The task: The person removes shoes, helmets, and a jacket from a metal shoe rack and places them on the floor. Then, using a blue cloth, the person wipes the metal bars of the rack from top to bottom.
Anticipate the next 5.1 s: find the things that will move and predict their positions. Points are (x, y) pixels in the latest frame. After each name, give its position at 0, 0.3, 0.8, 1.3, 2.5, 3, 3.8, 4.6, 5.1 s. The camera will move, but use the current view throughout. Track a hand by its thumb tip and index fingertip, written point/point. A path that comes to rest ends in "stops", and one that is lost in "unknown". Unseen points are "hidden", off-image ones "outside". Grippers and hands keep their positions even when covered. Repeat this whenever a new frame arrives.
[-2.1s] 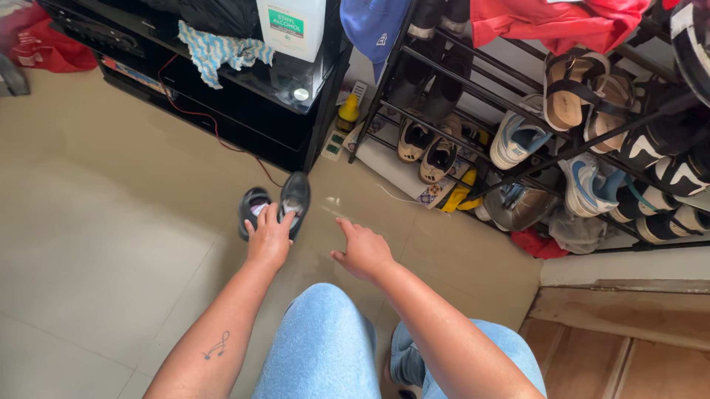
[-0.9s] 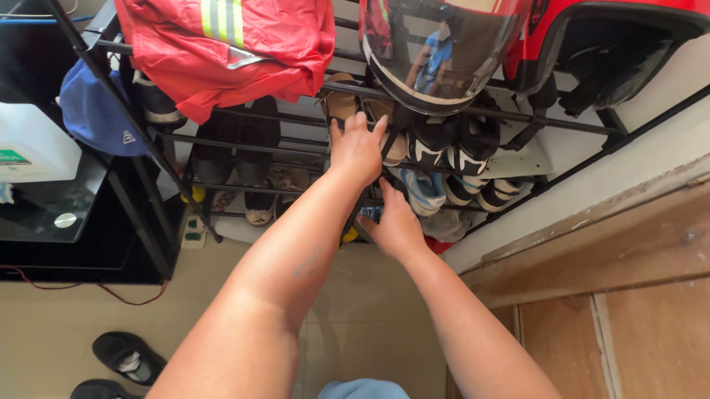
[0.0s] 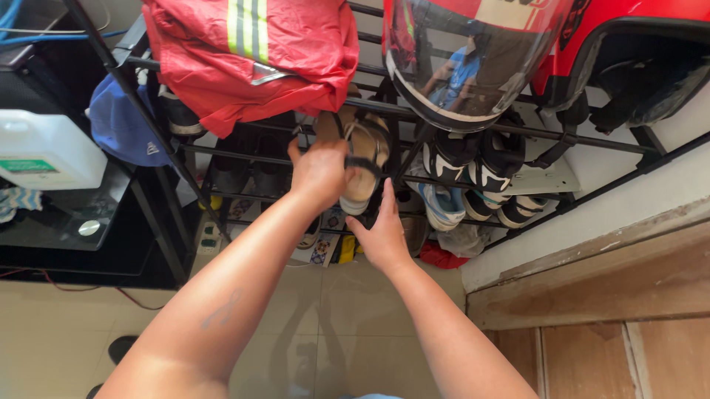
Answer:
tan sandal with black straps: (326, 139) (301, 172) (154, 303) (27, 373) (69, 371) stops
tan sandal with black straps: (364, 157) (338, 204) (216, 315) (91, 356) (116, 310) stops
black ankle boot: (233, 161) (233, 161) (233, 161) (233, 161) (233, 161) (233, 161) (219, 191) outside outside
black ankle boot: (273, 157) (273, 157) (273, 157) (273, 157) (273, 157) (273, 157) (262, 197) (123, 375) (47, 383)
left hand: (356, 174)/(343, 155) (321, 233)/(308, 218) (185, 345)/(169, 330) outside (249, 263)/(238, 228) (264, 182)/(265, 153) (246, 240)/(242, 221) outside outside
right hand: (347, 220)/(392, 176) (304, 265)/(328, 209) (184, 390)/(191, 319) outside (273, 290)/(284, 261) (316, 225)/(329, 189) (288, 270)/(299, 239) outside/(116, 394) outside

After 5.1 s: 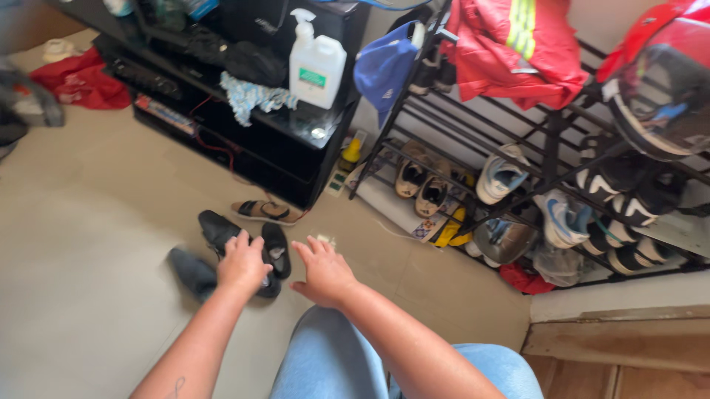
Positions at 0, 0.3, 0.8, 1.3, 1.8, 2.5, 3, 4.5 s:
black ankle boot: (193, 273) (178, 335) stops
black ankle boot: (221, 231) (262, 215) stops
red jacket with reflective stripe: (514, 50) (514, 50) (514, 50) (514, 50) (511, 60) (507, 38) (560, 31) (184, 248)
left hand: (269, 270)/(261, 240) (341, 251)/(333, 231) (382, 221)/(369, 194) (402, 204)/(395, 175) (409, 204)/(403, 179) (408, 210)/(403, 189) (411, 217)/(409, 197) (396, 214)/(390, 179)
right hand: (293, 289)/(295, 242) (346, 272)/(352, 234) (409, 221)/(419, 191) (501, 122)/(538, 115) (554, 70)/(555, 73) (559, 36)/(544, 37) outside (411, 154)/(418, 141)

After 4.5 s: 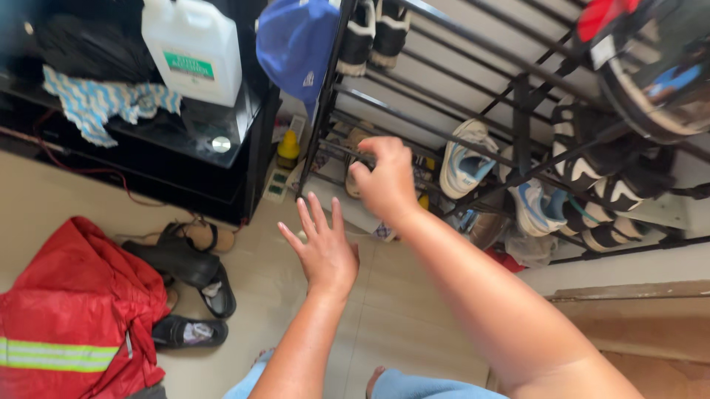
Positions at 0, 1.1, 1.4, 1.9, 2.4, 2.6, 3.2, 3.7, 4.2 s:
black sneaker with white stripes: (356, 39) (363, 54) (372, 87) (321, 278) (216, 293) (233, 304) (326, 289) stops
black sneaker with white stripes: (389, 33) (384, 44) (421, 64) (347, 227) (230, 241) (231, 242) (244, 244) stops
beige sneaker with black stripes: (355, 175) (355, 175) (355, 175) (355, 175) (355, 175) (355, 175) (355, 175) (355, 175) (360, 160)
left hand: (351, 244)/(333, 199) (355, 241)/(331, 206) (328, 217)/(304, 192) (267, 202)/(240, 190) (311, 233)/(283, 205) (318, 246)/(287, 208) (331, 250)/(310, 209) (339, 249)/(318, 206) (343, 247)/(321, 212)
right hand: (355, 166)/(362, 145) (373, 59)/(394, 42) (381, 127)/(397, 91) (364, 320)/(359, 306) (269, 308)/(269, 283) (288, 306)/(281, 269) (336, 268)/(337, 236) (353, 204)/(362, 173) (354, 209)/(364, 195)

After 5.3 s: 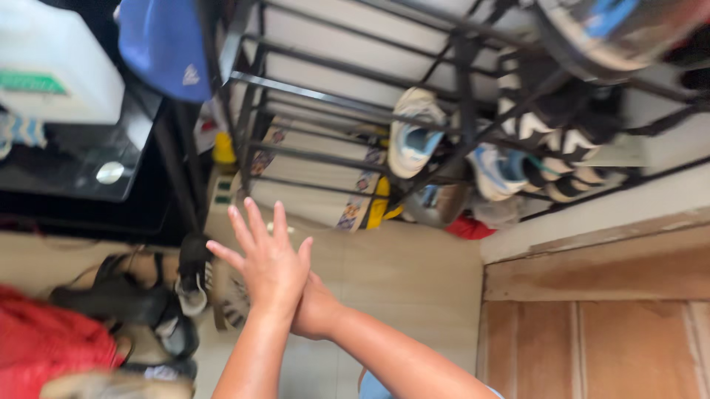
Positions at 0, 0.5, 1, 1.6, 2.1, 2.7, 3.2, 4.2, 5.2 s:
beige sneaker with black stripes: (122, 387) hidden hidden hidden outside outside outside hidden hidden
beige sneaker with black stripes: (230, 294) (239, 243) stops
red helmet with cream stripe and visor: (616, 31) (616, 31) outside outside outside outside outside (32, 364) (32, 364)
white and blue sneaker: (416, 133) (416, 133) (416, 133) (416, 133) (416, 133) (416, 133) (416, 133) (416, 133) (409, 115)
white and blue sneaker: (495, 170) (495, 170) (495, 170) (495, 170) (495, 170) (495, 170) (495, 170) (495, 170) (487, 155)
left hand: (308, 244)/(276, 204) (392, 260)/(371, 217) outside outside unknown
right hand: (265, 319)/(261, 285) (549, 135)/(566, 122) outside outside outside outside/(41, 334) outside/(81, 340) (344, 257)/(349, 225) (500, 189)/(496, 188)

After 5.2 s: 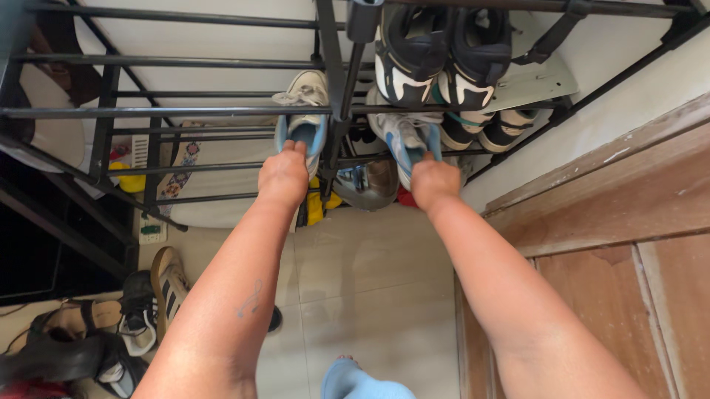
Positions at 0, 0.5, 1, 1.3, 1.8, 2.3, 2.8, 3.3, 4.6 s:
white and blue sneaker: (301, 122) (227, 255) outside (39, 369) stops
white and blue sneaker: (408, 139) (353, 263) (136, 355) (105, 351) stops
chunky black and white sneaker: (408, 55) (408, 55) (408, 55) (408, 55) (408, 55) (408, 55) (402, 27) (411, 106) outside
chunky black and white sneaker: (475, 58) (475, 58) (475, 58) (475, 58) (475, 58) (475, 58) (481, 26) (489, 103) outside
left hand: (298, 163)/(302, 152) (216, 333)/(202, 315) outside outside (224, 370)/(197, 322) (392, 181)/(378, 108) (401, 90)/(412, 50) (412, 183)/(425, 164) outside
right hand: (425, 176)/(423, 175) (328, 324)/(344, 303) outside outside outside/(235, 354) (421, 179)/(445, 113) (471, 92)/(473, 59) (453, 199)/(465, 168) outside

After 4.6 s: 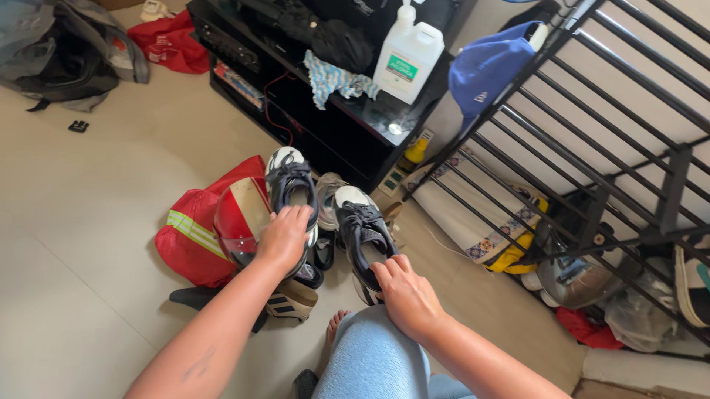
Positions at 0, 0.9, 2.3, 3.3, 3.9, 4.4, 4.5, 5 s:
chunky black and white sneaker: (365, 238) (330, 246) (360, 245) (360, 245) (360, 245) (360, 245) (360, 245) hidden
red open-face helmet: outside outside outside outside outside (580, 127) (459, 129) (308, 180)
left hand: (306, 237)/(308, 214) (287, 247)/(277, 232) (489, 260)/(491, 221) outside outside (497, 14)/(486, 43) (353, 51)/(371, 83) (251, 147)/(248, 149)
right hand: (383, 292)/(374, 268) (369, 288)/(360, 276) (495, 304)/(521, 269) outside outside outside (593, 190)/(540, 152) (344, 208)/(331, 202)

